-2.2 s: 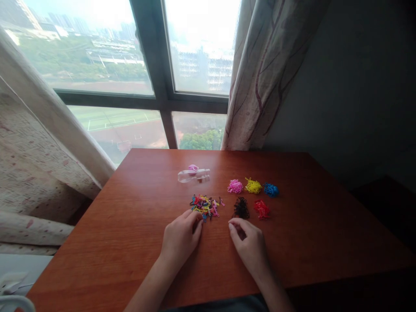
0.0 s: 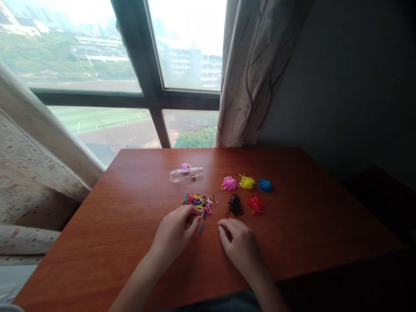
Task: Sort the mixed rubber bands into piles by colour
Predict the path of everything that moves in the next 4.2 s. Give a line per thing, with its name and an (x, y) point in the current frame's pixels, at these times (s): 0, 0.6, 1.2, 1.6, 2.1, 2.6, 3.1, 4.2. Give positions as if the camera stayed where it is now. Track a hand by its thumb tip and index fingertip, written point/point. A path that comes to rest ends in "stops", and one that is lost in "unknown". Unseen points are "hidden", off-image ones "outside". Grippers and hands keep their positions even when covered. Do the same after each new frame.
pink rubber band: (200, 215) (228, 178) hidden hidden hidden hidden hidden hidden
blue rubber band: (202, 228) (202, 228) (202, 228) (199, 227) (196, 226) (261, 190) (268, 184) hidden
left hand: (198, 217)/(198, 220) (225, 181)/(227, 181) (183, 221)/(184, 223) (183, 226)/(186, 226) (188, 229)/(189, 229) stops
right hand: (223, 227)/(217, 228) (224, 227)/(217, 228) (218, 229)/(215, 234) (204, 231)/(204, 233) (207, 232)/(203, 236) (264, 193)/(264, 196) (272, 184)/(271, 185) (218, 229)/(213, 230)

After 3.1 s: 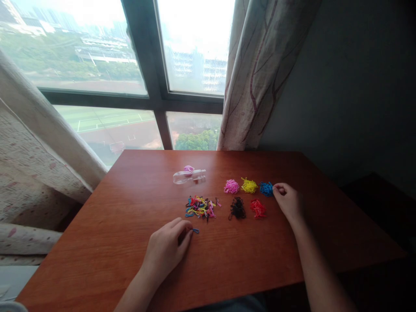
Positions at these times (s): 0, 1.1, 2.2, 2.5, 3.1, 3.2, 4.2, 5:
blue rubber band: (195, 231) (195, 229) (221, 218) (271, 191) hidden hidden hidden hidden
black rubber band: hidden hidden hidden hidden hidden hidden (204, 217) (239, 202)
left hand: (189, 231)/(191, 233) (189, 230)/(189, 233) (192, 233)/(194, 229) (191, 232)/(195, 229) (192, 232)/(194, 231) (192, 231)/(195, 231) (202, 221)/(202, 223) (235, 204)/(235, 205)
right hand: (275, 188)/(274, 189) (221, 232)/(216, 233) (230, 222)/(226, 223) (274, 191)/(274, 192) (276, 191)/(275, 191) (271, 196)/(270, 196) (234, 227)/(228, 229) (234, 228)/(229, 229)

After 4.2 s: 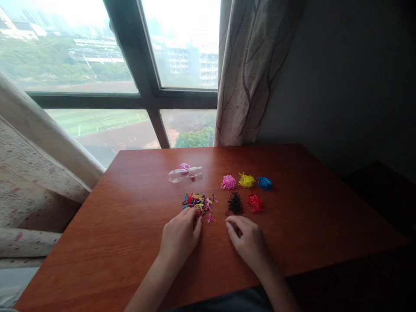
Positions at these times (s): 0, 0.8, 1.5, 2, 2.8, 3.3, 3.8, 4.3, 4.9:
black rubber band: (201, 214) (236, 198) hidden hidden hidden hidden hidden hidden hidden
red rubber band: hidden hidden hidden (212, 220) (211, 219) (215, 218) (259, 203) hidden hidden
pink rubber band: (210, 218) (210, 218) (210, 218) (208, 219) (208, 221) (212, 226) (212, 226) (213, 223) (223, 183)
left hand: (199, 218)/(199, 220) (232, 200)/(232, 201) (202, 224)/(205, 226) (204, 225)/(205, 226) (205, 225)/(206, 225) (204, 226)/(205, 228) (203, 225)/(206, 227) (208, 224)/(213, 226) (220, 183)/(222, 185)
right hand: (230, 223)/(225, 225) (231, 223)/(226, 225) (229, 224)/(224, 226) (219, 222)/(216, 226) (216, 222)/(214, 225) (223, 222)/(220, 224) (262, 204)/(261, 204) (231, 228)/(227, 230) (231, 229)/(227, 230)

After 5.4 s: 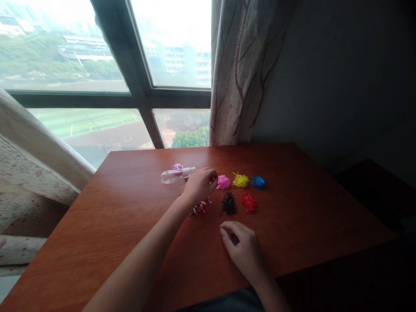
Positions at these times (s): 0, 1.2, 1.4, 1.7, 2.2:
left hand: (215, 181)/(217, 181) (188, 225)/(192, 227) stops
right hand: (225, 230)/(220, 231) (210, 209)/(209, 205) (208, 217)/(205, 209) (208, 220)/(204, 218) (212, 216)/(210, 216)

